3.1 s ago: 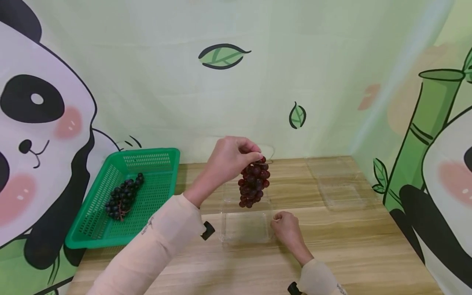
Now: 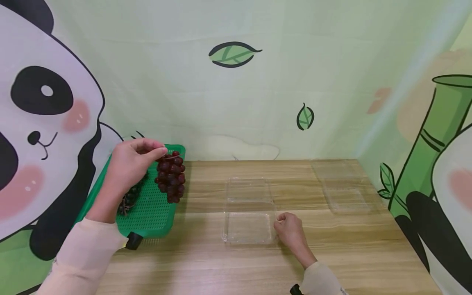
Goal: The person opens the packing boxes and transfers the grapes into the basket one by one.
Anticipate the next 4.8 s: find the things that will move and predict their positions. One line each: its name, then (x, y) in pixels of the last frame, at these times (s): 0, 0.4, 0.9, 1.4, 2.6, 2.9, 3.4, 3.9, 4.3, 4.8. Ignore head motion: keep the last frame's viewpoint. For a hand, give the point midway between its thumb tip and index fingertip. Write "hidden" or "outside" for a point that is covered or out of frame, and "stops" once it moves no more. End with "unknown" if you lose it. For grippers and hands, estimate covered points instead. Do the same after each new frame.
bunch of red grapes: (171, 176) (157, 179) (137, 186) (132, 191) (139, 180) (142, 175) (150, 164) (152, 160) (158, 156) (159, 156)
left hand: (169, 149) (153, 152) (135, 158) (129, 163) (137, 154) (139, 151) (147, 141) (152, 135) (155, 135) (156, 137)

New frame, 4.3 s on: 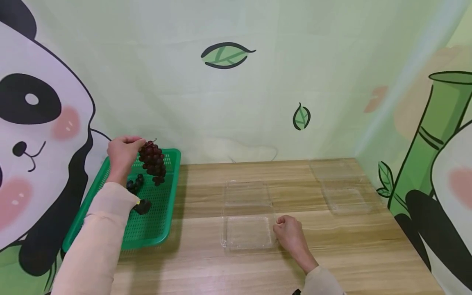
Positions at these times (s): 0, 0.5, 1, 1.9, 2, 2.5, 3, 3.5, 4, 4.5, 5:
bunch of red grapes: (153, 161) (154, 161) (152, 163) (156, 168) (155, 169) (153, 182) (155, 188) (156, 191) (157, 192) stops
left hand: (149, 139) (150, 142) (149, 144) (149, 153) (147, 155) (145, 168) (147, 179) (147, 189) (147, 195) (150, 200) (150, 204)

